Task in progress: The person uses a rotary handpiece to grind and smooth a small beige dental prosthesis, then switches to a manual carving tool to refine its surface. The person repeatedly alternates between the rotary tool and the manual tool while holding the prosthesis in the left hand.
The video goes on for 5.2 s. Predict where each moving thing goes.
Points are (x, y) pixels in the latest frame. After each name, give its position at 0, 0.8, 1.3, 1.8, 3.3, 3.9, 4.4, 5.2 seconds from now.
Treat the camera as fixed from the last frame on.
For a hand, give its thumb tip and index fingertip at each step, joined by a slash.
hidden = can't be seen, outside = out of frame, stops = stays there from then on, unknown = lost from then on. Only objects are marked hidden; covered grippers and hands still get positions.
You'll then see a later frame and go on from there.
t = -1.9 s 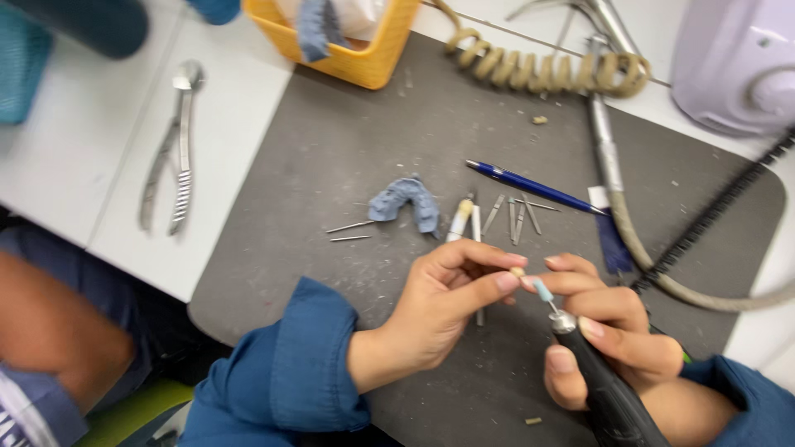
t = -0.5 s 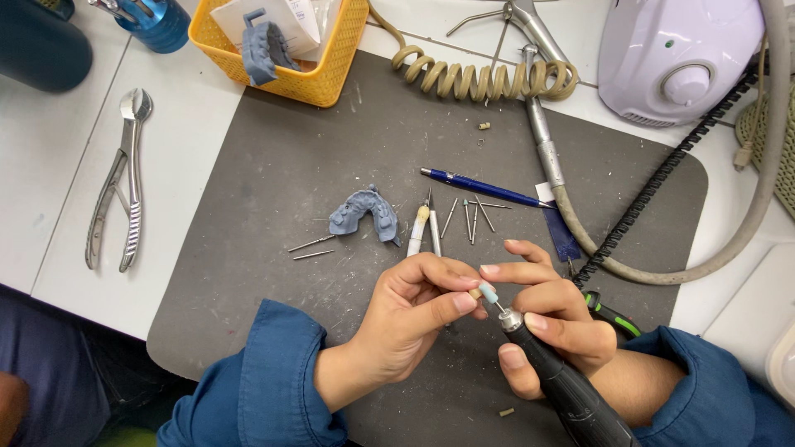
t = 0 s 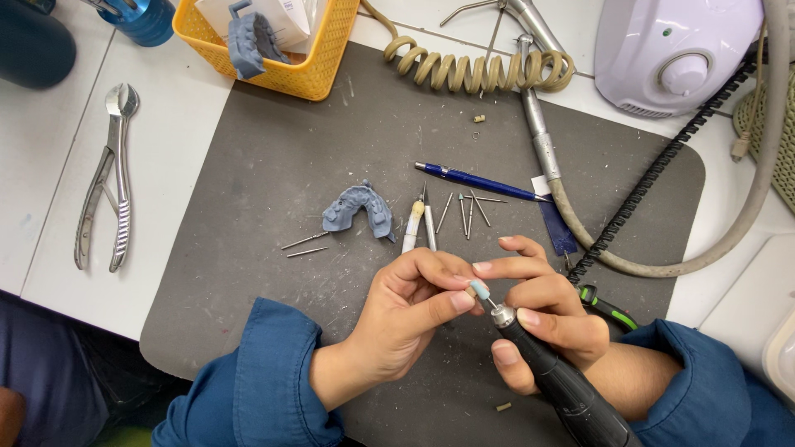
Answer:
right hand: (495, 345)/(534, 317) (495, 347)/(535, 320) (495, 346)/(533, 319) (497, 348)/(537, 322) (496, 361)/(532, 331) stops

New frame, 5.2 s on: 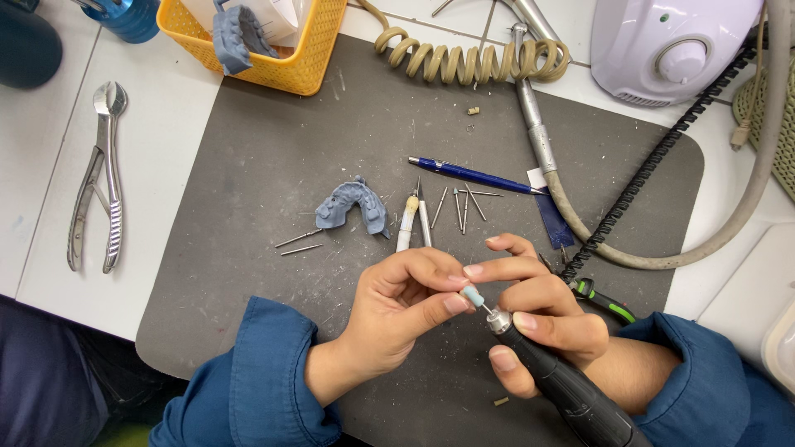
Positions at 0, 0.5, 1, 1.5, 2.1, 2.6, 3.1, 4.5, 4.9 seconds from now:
left hand: (455, 302)/(451, 287) (455, 303)/(449, 291) (456, 302)/(447, 290) (457, 307)/(453, 296) (455, 304)/(449, 292) (453, 299)/(448, 286) (454, 299)/(447, 286) (453, 293)/(457, 282) (451, 286)/(454, 275)

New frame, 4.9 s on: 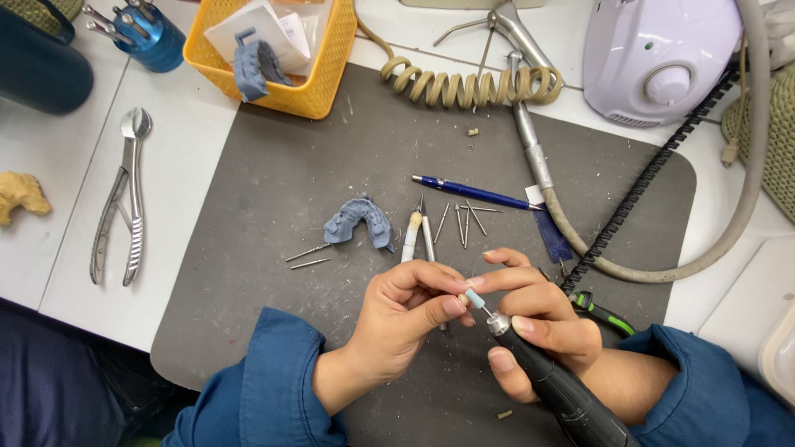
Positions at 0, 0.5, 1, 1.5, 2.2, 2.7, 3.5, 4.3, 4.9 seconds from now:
black rotary handpiece: (562, 389) (551, 323) (558, 308) (559, 307) (575, 368) (579, 389) (580, 407) (566, 414) (565, 420)
small beige dental prosthesis: (463, 299) (461, 247) (464, 233) (466, 233) (454, 264) (445, 276) (453, 293) (460, 308) (462, 313)
left hand: (454, 302)/(457, 291) (450, 254)/(454, 235) (452, 240)/(463, 221) (454, 243)/(467, 223) (444, 269)/(460, 258) (440, 287)/(439, 261) (445, 296)/(451, 281) (454, 316)/(448, 274) (455, 321)/(447, 285)
right hand: (492, 349)/(529, 324) (508, 289)/(544, 261) (517, 272)/(550, 250) (515, 270)/(547, 250) (511, 310)/(544, 286) (505, 327)/(539, 303) (505, 346)/(540, 321) (491, 361)/(531, 336) (490, 370)/(529, 343)

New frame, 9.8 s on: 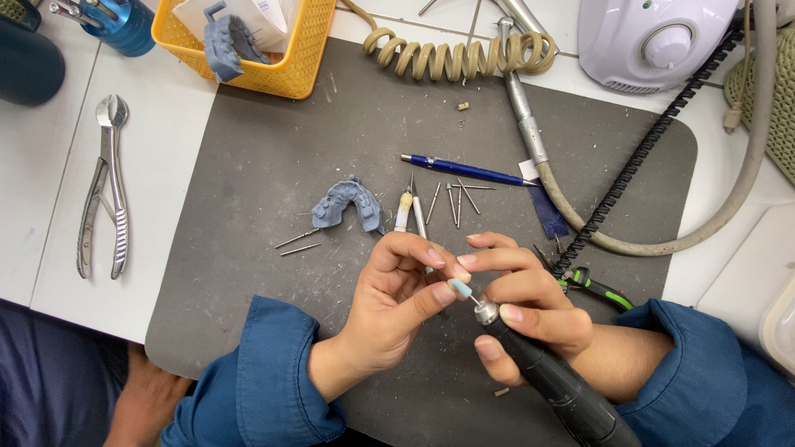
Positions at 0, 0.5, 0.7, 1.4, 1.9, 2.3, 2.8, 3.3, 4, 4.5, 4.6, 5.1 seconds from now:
black rotary handpiece: (554, 379) (554, 378) (555, 380) (557, 378) (558, 387) (554, 382) (551, 378) (550, 382) (554, 378) (547, 393) (546, 393) (556, 359)
small beige dental prosthesis: (451, 284) (451, 282) (452, 285) (454, 289) (452, 276) (451, 279) (453, 287) (453, 290) (451, 287) (441, 265) (427, 251) (397, 234)
left hand: (446, 291)/(433, 263) (446, 292)/(434, 259) (446, 295)/(435, 260) (448, 298)/(438, 258) (446, 286)/(437, 249) (446, 287)/(436, 253) (446, 295)/(437, 257) (445, 297)/(437, 259) (445, 295)/(436, 256) (435, 273)/(429, 239) (423, 258)/(422, 225) (380, 227)/(408, 233)
right hand: (477, 340)/(514, 309) (480, 340)/(515, 309) (480, 343)/(515, 312) (484, 343)/(517, 310) (480, 351)/(519, 323) (483, 337)/(525, 313) (479, 339)/(516, 308) (478, 341)/(513, 311) (480, 333)/(517, 306) (465, 352)/(492, 330) (465, 354)/(492, 332) (481, 307)/(511, 280)

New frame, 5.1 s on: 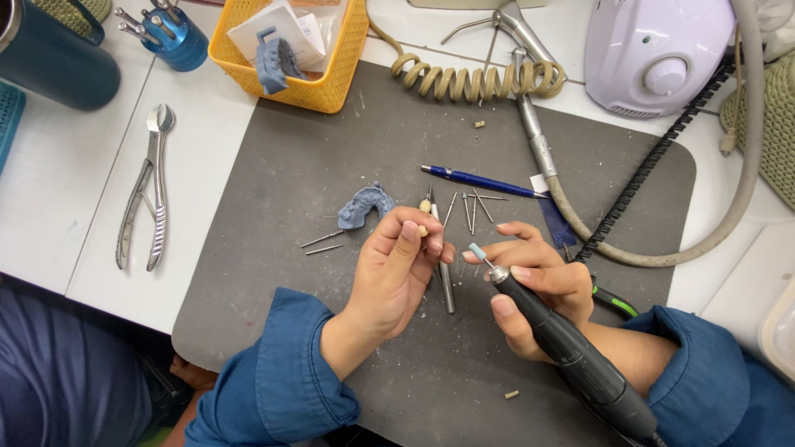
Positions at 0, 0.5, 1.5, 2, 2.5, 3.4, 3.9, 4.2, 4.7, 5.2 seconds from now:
black rotary handpiece: (568, 350) (570, 342) (469, 368) stops
small beige dental prosthesis: (422, 231) (393, 216) (280, 165) (311, 190) (317, 242) (322, 283) (325, 305) (328, 300) (320, 298) (325, 293)
white carving tool with beige collar: (425, 207) (425, 207) (425, 207) (388, 252) (433, 306) (418, 303) (396, 305) (391, 296) (371, 311) (371, 305)
left hand: (408, 224)/(432, 231) (375, 207)/(404, 225) (271, 174)/(267, 154) (300, 198)/(308, 172) (319, 257)/(304, 228) (334, 336)/(303, 327) (347, 308)/(313, 292) (344, 318)/(323, 281) (337, 315)/(314, 278) (336, 310)/(322, 279)
right hand: (498, 299)/(527, 272) (485, 273)/(509, 252) (433, 306)/(436, 289) (394, 256)/(407, 240) (425, 282)/(454, 277) (426, 281)/(456, 280) (419, 277)/(440, 292) (417, 283)/(425, 275) (402, 294)/(412, 289) (403, 290)/(413, 284)

